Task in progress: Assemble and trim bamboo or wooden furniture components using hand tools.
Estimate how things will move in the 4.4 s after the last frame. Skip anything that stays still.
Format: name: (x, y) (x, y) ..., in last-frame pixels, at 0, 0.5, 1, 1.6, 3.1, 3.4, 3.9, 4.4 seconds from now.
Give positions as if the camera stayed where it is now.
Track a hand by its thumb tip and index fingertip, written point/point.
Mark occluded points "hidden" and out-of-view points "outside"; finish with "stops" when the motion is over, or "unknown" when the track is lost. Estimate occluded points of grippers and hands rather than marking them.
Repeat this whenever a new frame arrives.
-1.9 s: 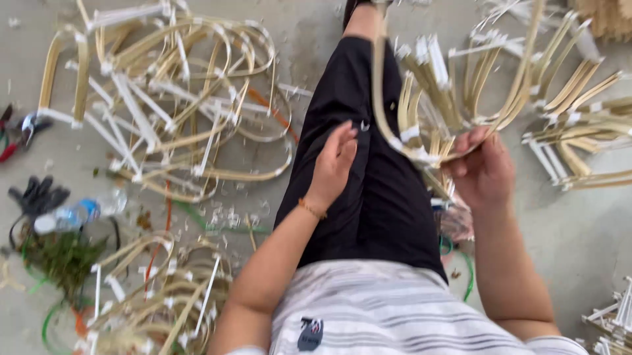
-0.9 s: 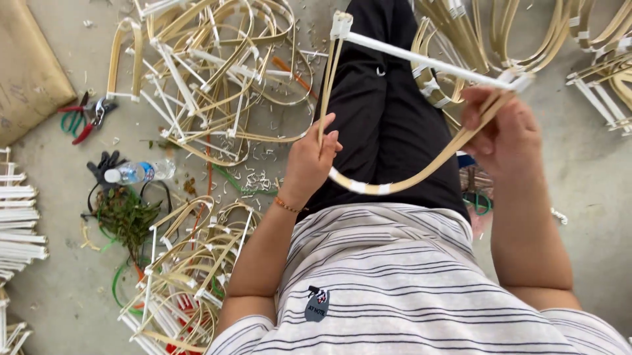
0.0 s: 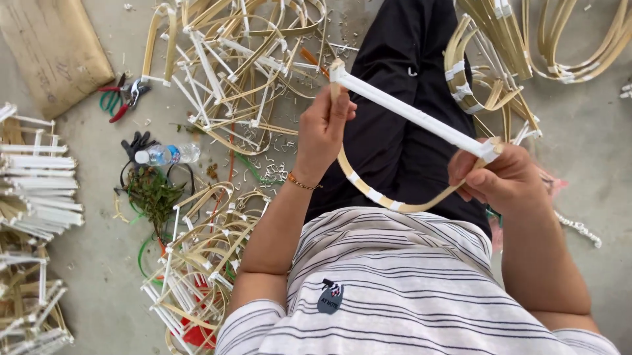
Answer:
U-shaped bamboo frame with white crossbars: (407, 141) (384, 143) (367, 175) (370, 177) (247, 142) (261, 149) (367, 233) (381, 233)
red and grey handled pruning shears: hidden hidden hidden hidden hidden (508, 217) (477, 189) (459, 181)
left hand: (346, 97)/(351, 90) (387, 111)/(402, 95) (417, 202)/(433, 189) (429, 217)/(424, 205) (289, 96)/(300, 96) (317, 100)/(327, 96) (418, 152)/(436, 143) (416, 156)/(428, 154)
right hand: (481, 173)/(466, 175) (497, 156)/(481, 163) (448, 186)/(455, 209) (432, 219)/(437, 238) (459, 202)/(474, 194) (499, 232)/(502, 226) (475, 238)/(468, 188) (453, 218)/(454, 174)

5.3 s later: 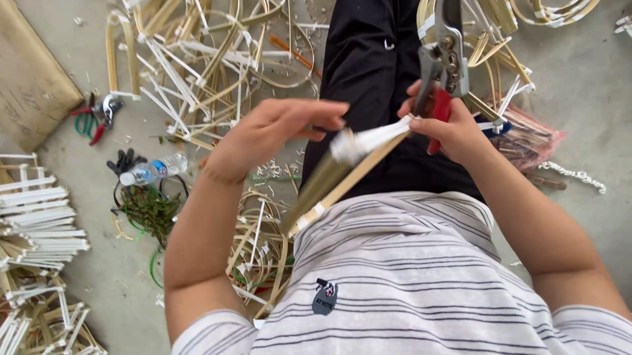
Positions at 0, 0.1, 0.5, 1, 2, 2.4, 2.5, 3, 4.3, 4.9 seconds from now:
U-shaped bamboo frame with white crossbars: (341, 168) (342, 194) (331, 190) (329, 184) (323, 185) (306, 120) (311, 136) (318, 195) (303, 173) (403, 94)
red and grey handled pruning shears: (442, 74) (423, 70) (428, 134) (374, 142) (374, 142) (403, 136) (420, 132) (428, 160) (419, 125) (346, 150)
left hand: (319, 109)/(334, 91) (354, 135)/(368, 119) (342, 102)/(352, 114) (366, 177)/(367, 170) (373, 190)/(363, 174) (280, 65)/(273, 27) (271, 56)/(272, 20) (368, 128)/(386, 123) (340, 105)/(358, 101) (293, 92)/(290, 64)
right hand: (413, 123)/(411, 92) (397, 128)/(393, 95) (433, 170)/(433, 129) (412, 173)/(405, 187) (409, 159)/(404, 167) (423, 159)/(433, 117) (441, 151)/(446, 126) (432, 208)/(428, 153) (419, 156)/(422, 135) (453, 102)/(441, 88)

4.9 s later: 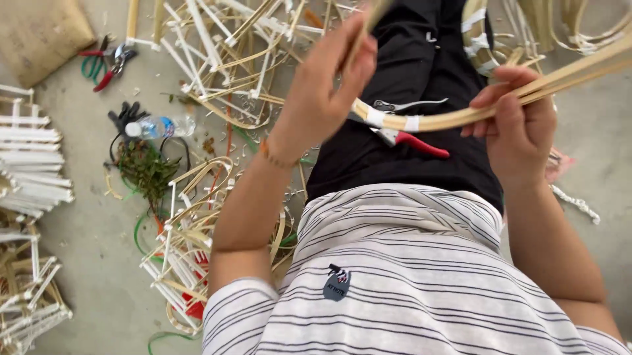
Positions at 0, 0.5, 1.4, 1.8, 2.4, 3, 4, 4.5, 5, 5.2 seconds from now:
U-shaped bamboo frame with white crossbars: (464, 79) (492, 72) hidden hidden hidden hidden hidden hidden hidden hidden
U-shaped bamboo frame with white crossbars: hidden hidden outside (520, 72) (499, 111) (465, 76) (466, 109) (421, 96) outside outside
left hand: (357, 55)/(362, 24) (366, 111)/(373, 84) (325, 138)/(322, 128) (402, 73)/(395, 33) (355, 113)/(355, 77) (354, 113)/(356, 90) (378, 148)/(379, 102) (342, 117)/(344, 77) (242, 78)/(241, 72) (289, 106)/(293, 99)
right hand: (506, 98)/(495, 82) (498, 103)/(502, 66) (588, 4)/outside (620, 139)/(588, 140) (515, 107)/(526, 89) (505, 115)/(500, 106) (498, 109)/(488, 92) (484, 108)/(477, 89) (495, 35)/(504, 21) (516, 23)/outside

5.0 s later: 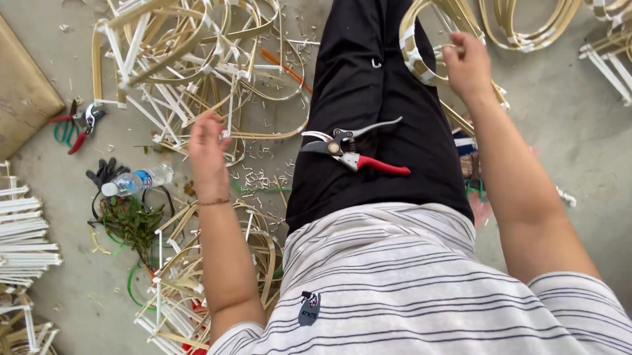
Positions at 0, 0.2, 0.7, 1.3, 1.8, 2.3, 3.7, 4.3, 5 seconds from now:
U-shaped bamboo frame with white crossbars: hidden (457, 8) (450, 3) (455, 54) (421, 96) (460, 111) (365, 118) (138, 21) (138, 21)
left hand: (211, 122)/(210, 116) (261, 143)/(265, 135) (281, 148)/(283, 140) (333, 125)/(317, 93) (339, 103)/(347, 81) (329, 155)/(319, 126) (273, 92)/(267, 77) (188, 102)/(184, 99) (313, 112)/(297, 83)
right hand: (446, 51)/(452, 37) (464, 36)/(483, 9) (457, 30)/outside (617, 30)/(569, 68) (459, 233)/(450, 194) (469, 86)/(473, 70) (398, 173)/(407, 156) (443, 31)/(457, 8) (516, 35)/(524, 32)

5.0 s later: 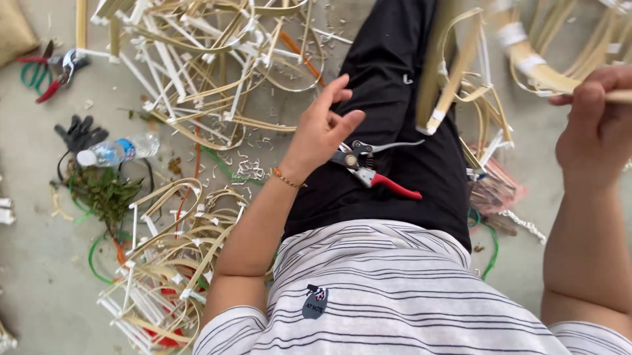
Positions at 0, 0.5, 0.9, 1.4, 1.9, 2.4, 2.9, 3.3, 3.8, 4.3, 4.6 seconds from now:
red and grey handled pruning shears: (367, 165) (367, 165) (367, 165) (367, 165) (367, 165) (367, 165) (377, 159) (465, 172) (461, 192) (454, 186) (457, 168)
U-shaped bamboo frame with white crossbars: (563, 59) (486, 148) (511, 197) (520, 149) (445, 140) (376, 125) (321, 138) (358, 220) (393, 231) (402, 228) (372, 215)
left hand: (358, 116)/(348, 84) (373, 128)/(374, 110) (376, 157)/(377, 129) (374, 173)/(385, 142) (358, 127)/(359, 105) (375, 97)/(402, 75) (364, 72)/(381, 65) (405, 134)/(422, 117) (422, 153)/(436, 141) (425, 155)/(435, 148) (382, 124)/(397, 121)
right hand: (569, 92)/(574, 91) (522, 173)/(536, 154) (524, 150)/(517, 134) (493, 154)/(481, 145) (461, 209)/(467, 201) (448, 121)/(417, 121) (395, 186)/(399, 138) (449, 211)/(437, 186) (458, 232)/(460, 173) (449, 215)/(452, 176) (444, 199)/(447, 182)

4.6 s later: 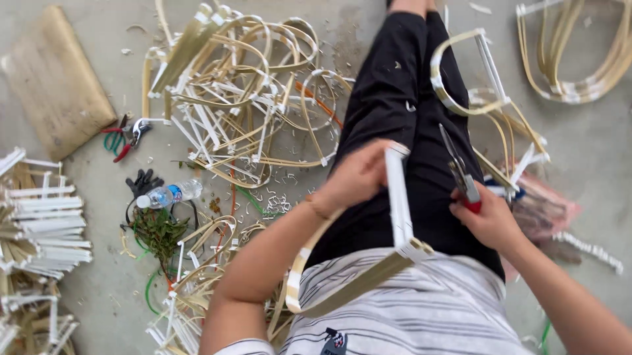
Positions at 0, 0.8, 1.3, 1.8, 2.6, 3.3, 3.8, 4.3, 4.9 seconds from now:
red and grey handled pruning shears: (462, 176) (424, 192) (418, 185) stops
U-shaped bamboo frame with white crossbars: (360, 237) (185, 44) stops
U-shaped bamboo frame with white crossbars: (318, 116) (321, 109) (389, 163) (408, 176) (421, 144) (440, 227) (385, 215) (378, 219) (386, 224)
left hand: (369, 142)/(384, 138) (321, 143)/(320, 139) (297, 99)/(318, 88) (340, 126)/(343, 99) (335, 101)/(344, 95) (393, 153)/(400, 139) (389, 183)/(389, 197) (386, 185)/(386, 201) (393, 189)/(393, 207)
right hand: (451, 210)/(454, 191) (454, 225)/(454, 193) (455, 168)/(436, 136) (459, 180)/(449, 178) (466, 176)/(470, 155) (421, 154)/(411, 148) (431, 153)/(460, 130) (435, 151)/(455, 137) (422, 150)/(453, 136)

